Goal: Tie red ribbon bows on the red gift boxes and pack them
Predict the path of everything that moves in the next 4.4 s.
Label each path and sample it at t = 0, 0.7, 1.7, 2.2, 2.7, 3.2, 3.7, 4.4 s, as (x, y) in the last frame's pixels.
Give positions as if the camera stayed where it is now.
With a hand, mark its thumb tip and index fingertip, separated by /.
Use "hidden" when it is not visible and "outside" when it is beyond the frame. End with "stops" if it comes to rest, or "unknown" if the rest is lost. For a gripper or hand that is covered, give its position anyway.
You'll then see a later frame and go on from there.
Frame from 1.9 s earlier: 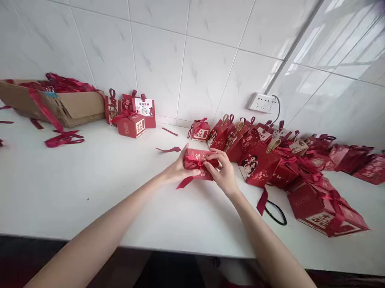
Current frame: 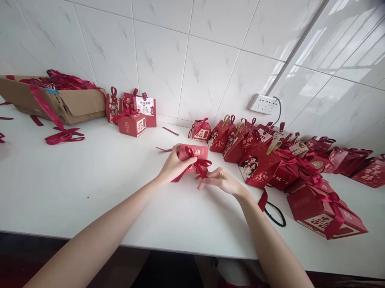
left hand: (196, 157)/(185, 146) (197, 159)/(185, 146) (200, 166)/(184, 145) (196, 158)/(194, 149) (190, 156)/(188, 155) (183, 154)/(188, 159) (184, 158)/(186, 160) (191, 154)/(185, 157)
right hand: (202, 181)/(199, 189) (198, 174)/(195, 191) (211, 156)/(206, 168) (209, 160)/(208, 168) (212, 158)/(211, 164) (213, 156)/(210, 161) stops

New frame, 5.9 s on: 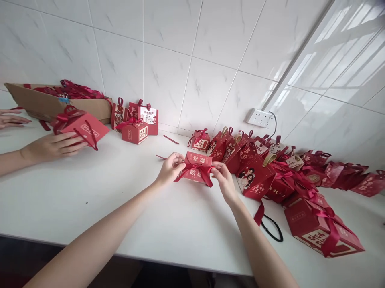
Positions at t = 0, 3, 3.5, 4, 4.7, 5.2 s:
red gift box with ribbon bow: (134, 131) (134, 131) (134, 131) (134, 131) (133, 132) (190, 156)

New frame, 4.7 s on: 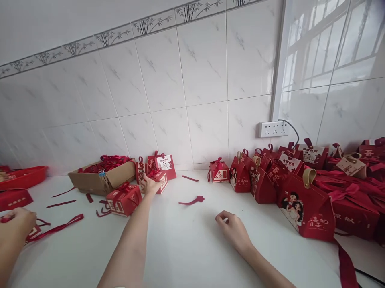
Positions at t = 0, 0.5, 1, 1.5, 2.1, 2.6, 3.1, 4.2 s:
red gift box with ribbon bow: (156, 182) (213, 198) (218, 209) (220, 232) (223, 216) (223, 217) stops
left hand: (163, 180)/(145, 171) (215, 213)/(196, 187) (229, 226)/(201, 194) (206, 207)/(205, 195) (215, 208)/(212, 194) (216, 211)/(209, 195) (213, 209)/(210, 207) (216, 214)/(211, 215)
right hand: (220, 218)/(218, 225) (246, 196)/(232, 195) (217, 223)/(224, 195) (236, 208)/(232, 207) (233, 215)/(226, 192) (237, 208)/(241, 199) (233, 207)/(235, 206) (236, 209)/(239, 210)

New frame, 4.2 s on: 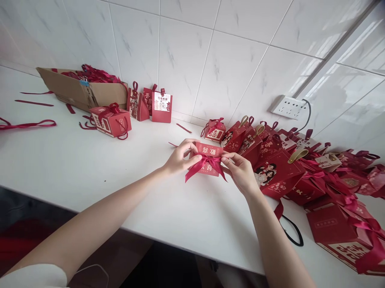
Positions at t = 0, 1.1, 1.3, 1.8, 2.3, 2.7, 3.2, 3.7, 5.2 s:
right hand: (222, 157)/(223, 160) (228, 151)/(226, 155) (221, 157)/(221, 156) (226, 158)/(225, 156) (216, 166)/(218, 159) (224, 157)/(228, 170) (216, 170)/(217, 172) (223, 158)/(229, 167) (222, 159)/(223, 155)

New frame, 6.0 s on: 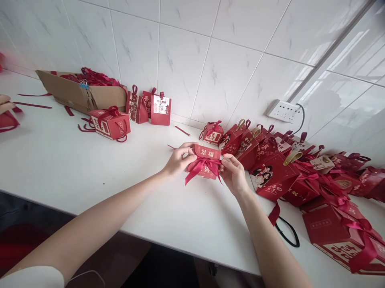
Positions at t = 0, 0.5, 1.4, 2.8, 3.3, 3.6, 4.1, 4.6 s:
left hand: (197, 156)/(192, 161) (196, 154)/(192, 160) (196, 152)/(196, 157) (195, 157)/(196, 155) (194, 155)/(194, 158) (197, 153)/(194, 156) (189, 151)/(193, 156) (190, 152)/(194, 156)
right hand: (222, 160)/(225, 157) (222, 161)/(224, 156) (203, 177)/(220, 144) (203, 177)/(216, 146) (204, 177)/(215, 147) (202, 179)/(212, 148) stops

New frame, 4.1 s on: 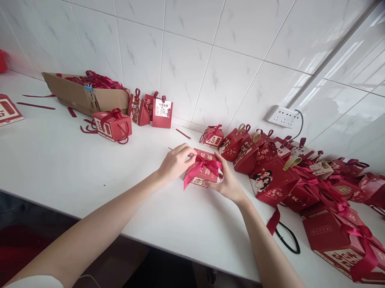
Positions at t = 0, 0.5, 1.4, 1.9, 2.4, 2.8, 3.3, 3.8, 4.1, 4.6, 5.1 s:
left hand: (191, 155)/(194, 159) (191, 155)/(195, 159) (196, 156)/(197, 154) (197, 155)/(195, 158) (197, 154)/(193, 159) (198, 155)/(195, 160) (199, 158)/(193, 162) stops
right hand: (203, 182)/(213, 152) (202, 181)/(212, 152) (202, 184)/(212, 151) (225, 158)/(217, 163) (219, 163)/(214, 164) (221, 162)/(216, 158) (223, 165)/(217, 158) (221, 162)/(216, 158) (223, 160)/(217, 157) (227, 158)/(219, 157) (223, 160)/(217, 160)

